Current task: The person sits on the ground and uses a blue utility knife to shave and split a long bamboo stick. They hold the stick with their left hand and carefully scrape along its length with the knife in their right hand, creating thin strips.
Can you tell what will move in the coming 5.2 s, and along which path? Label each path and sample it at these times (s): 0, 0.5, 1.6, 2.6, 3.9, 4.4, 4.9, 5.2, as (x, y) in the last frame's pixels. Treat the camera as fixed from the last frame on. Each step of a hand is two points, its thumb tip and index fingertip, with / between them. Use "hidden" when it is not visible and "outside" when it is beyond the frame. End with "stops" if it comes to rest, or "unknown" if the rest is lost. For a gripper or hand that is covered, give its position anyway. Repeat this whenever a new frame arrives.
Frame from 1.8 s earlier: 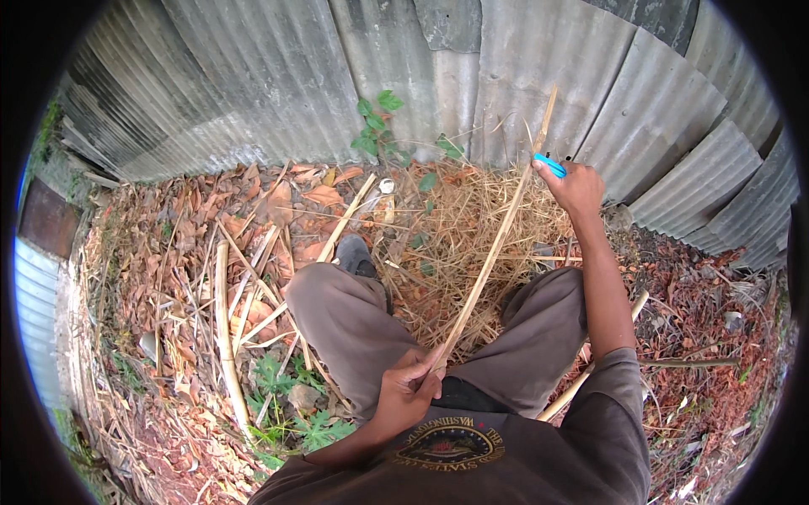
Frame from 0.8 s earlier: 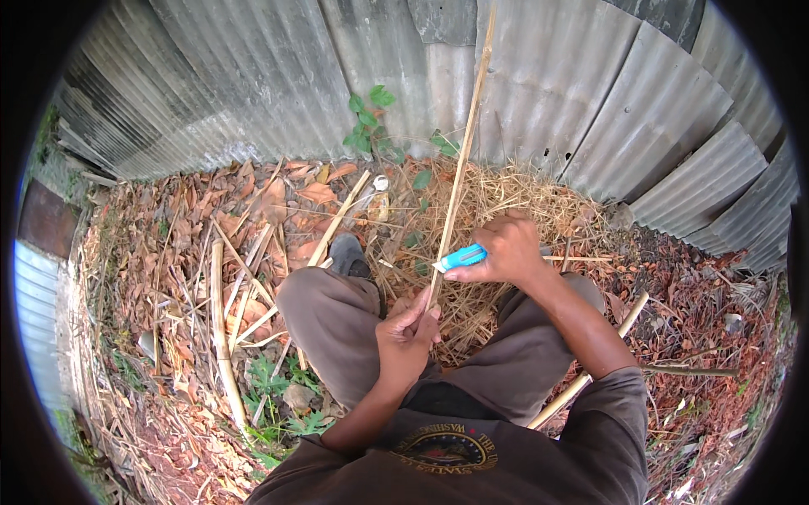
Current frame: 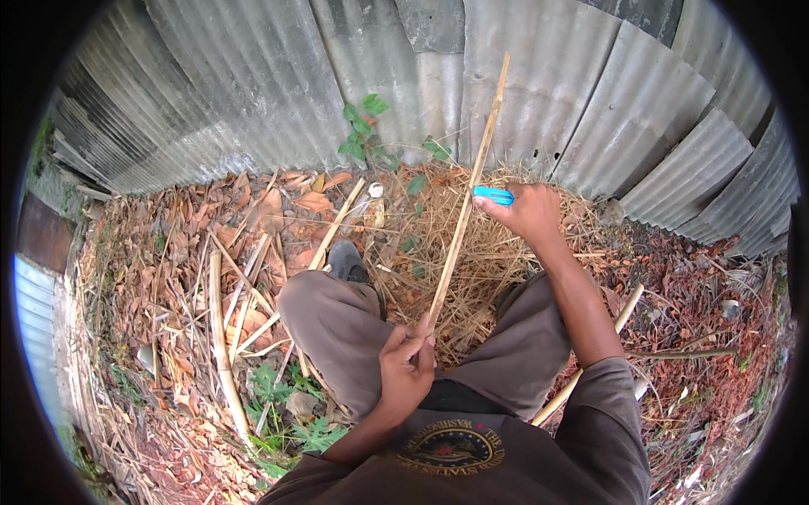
long bamboo strip: (470, 196) (465, 211) (463, 191) (449, 196) (469, 189) (491, 212) (492, 223) (476, 178)
blue utility knife: (494, 194) (478, 234) (483, 206) (562, 183) (496, 196) (536, 169) (552, 180) (502, 219)
left hand: (432, 340)/(432, 318) (420, 348)/(421, 325) (403, 340)/(411, 308) (401, 338)/(398, 316) (446, 308)/(436, 283) (445, 341)/(442, 316) (421, 365)/(419, 344) (436, 330)/(428, 304)
right hand: (477, 204)/(515, 201) (463, 250)/(499, 235) (467, 219)/(507, 214) (547, 179)/(571, 201) (478, 207)/(514, 202) (518, 170)/(550, 185) (535, 179)/(563, 196) (481, 231)/(515, 226)

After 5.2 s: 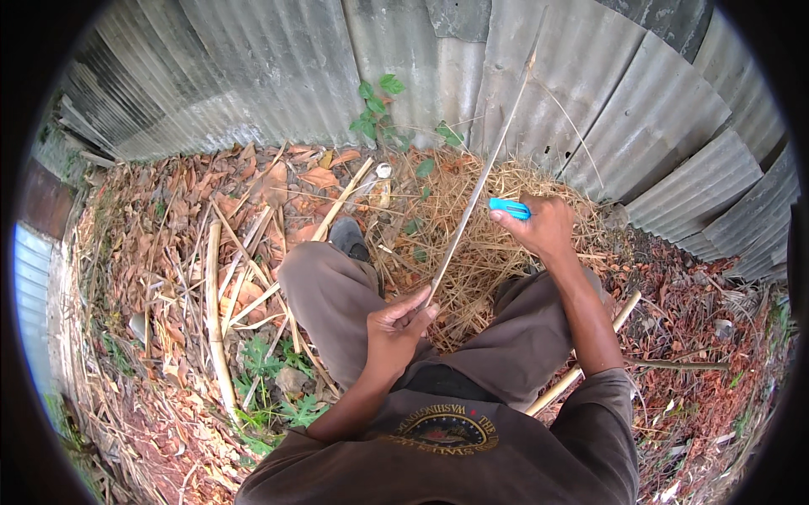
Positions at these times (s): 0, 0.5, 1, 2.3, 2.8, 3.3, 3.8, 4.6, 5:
long bamboo strip: (489, 164) (497, 152) (490, 158) (478, 181) (470, 199) (495, 232) (416, 239) (455, 138) (480, 179)
blue utility knife: (511, 208) (500, 207) (497, 205) (487, 224) (482, 232) (552, 167) (557, 179) (457, 220) (516, 150)
left hand: (435, 313)/(430, 287) (445, 304)/(437, 278) (444, 301)/(437, 276) (435, 327)/(430, 302) (431, 346)/(428, 320) (417, 378)/(419, 354) (378, 369)/(376, 352) (427, 291)/(420, 266) (433, 313)/(431, 288)
right hand: (489, 217)/(522, 217) (480, 220)/(516, 219) (473, 222)/(512, 220) (468, 241)/(504, 230) (473, 235)/(507, 228) (536, 169)/(561, 178) (550, 177)/(576, 201) (445, 239)/(485, 220) (494, 153)/(528, 173)

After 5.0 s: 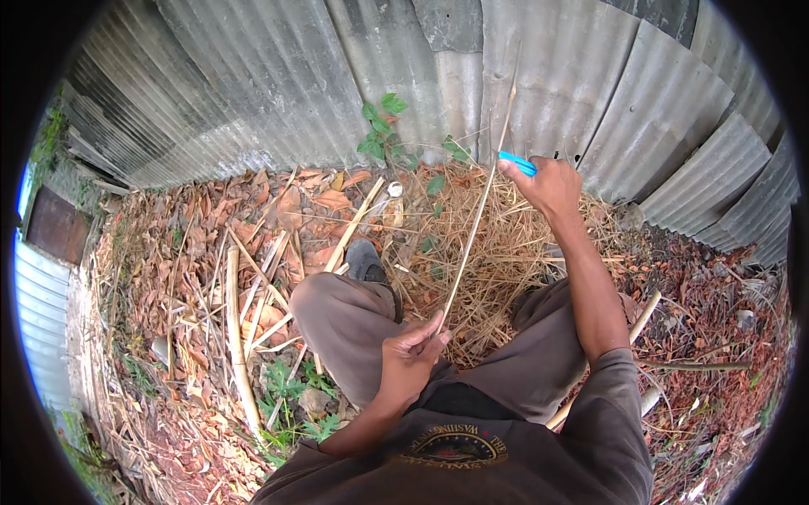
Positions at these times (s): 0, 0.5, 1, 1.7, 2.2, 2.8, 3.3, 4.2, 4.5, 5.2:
long bamboo strip: (484, 197) (472, 195) (494, 213) (507, 267) (450, 189) (486, 178) (471, 179) (506, 203) (512, 202) (513, 203)
blue utility knife: (518, 163) (495, 216) (531, 175) (594, 134) (542, 138) (515, 151) (497, 205) (537, 207) (542, 205) (545, 206)
left hand: (445, 335)/(442, 310) (440, 337)/(437, 313) (440, 367)/(440, 343) (407, 402)/(411, 383) (425, 318)/(430, 295) (465, 282)/(464, 277) (447, 272)/(449, 271) (472, 291)/(468, 287) (477, 291)/(464, 264) (477, 295)/(466, 265)
right hand: (496, 169)/(533, 185) (478, 227)/(516, 213) (515, 180)/(550, 183) (579, 130)/(593, 166) (540, 138)/(537, 171) (477, 163)/(485, 176) (479, 224)/(507, 208) (512, 222)/(550, 212) (515, 219)/(554, 212) (518, 224)/(555, 213)

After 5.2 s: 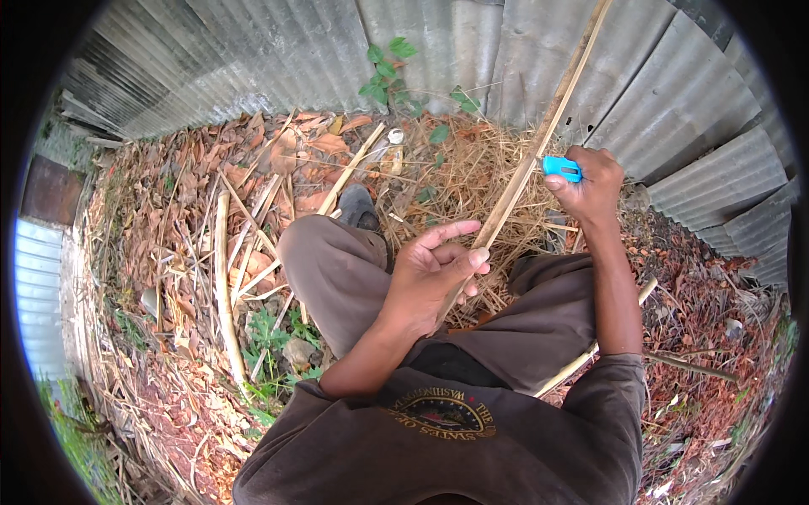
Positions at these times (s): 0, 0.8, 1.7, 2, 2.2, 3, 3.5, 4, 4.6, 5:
long bamboo strip: (530, 159) (486, 167) (508, 212) (504, 225) (476, 189) (492, 171) (496, 183) (521, 225) (485, 164) (484, 169)
blue utility knife: (562, 168) (503, 187) (584, 127) (626, 146) (577, 145) (508, 191) (536, 150) (614, 124) (506, 188) (521, 161)
left hand: (480, 255)/(470, 220) (421, 297)/(427, 284) (415, 332)/(428, 323) (395, 349)/(404, 340) (410, 306)/(415, 292) (438, 287)/(442, 274) (432, 304)/(437, 292) (424, 347)/(428, 336) (439, 285)/(438, 269) (434, 302)/(433, 285)
right hand: (533, 182)/(572, 178) (493, 188)/(536, 182) (569, 125)/(594, 143) (618, 126)/(628, 160) (558, 147)/(586, 166) (496, 198)/(535, 187) (513, 164)/(550, 166) (591, 120)/(607, 147) (486, 207)/(529, 191) (500, 171)/(543, 168)

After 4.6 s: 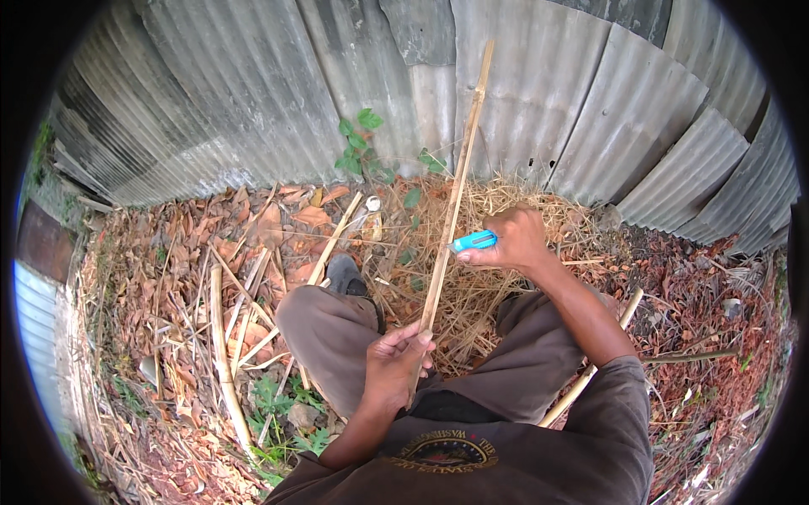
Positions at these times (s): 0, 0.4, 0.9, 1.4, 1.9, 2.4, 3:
long bamboo strip: (450, 225) (450, 229) (461, 251) (458, 250) (470, 184) (455, 227) (457, 242)
blue utility knife: (474, 241) (484, 214) (509, 184) (554, 202) (556, 218) (596, 229) hidden
left hand: (425, 337)/(423, 323) (423, 352)/(421, 337) (424, 377)/(425, 362) (409, 377)/(408, 364) (445, 288)/(439, 277) (428, 296)/(397, 281) (321, 244)/(307, 229)
right hand: (458, 262)/(496, 240) (467, 227)/(506, 216) (493, 184)/(526, 187) (544, 191)/(568, 212) (544, 216)/(572, 230) (589, 235)/(590, 255) (568, 364)/(573, 366)

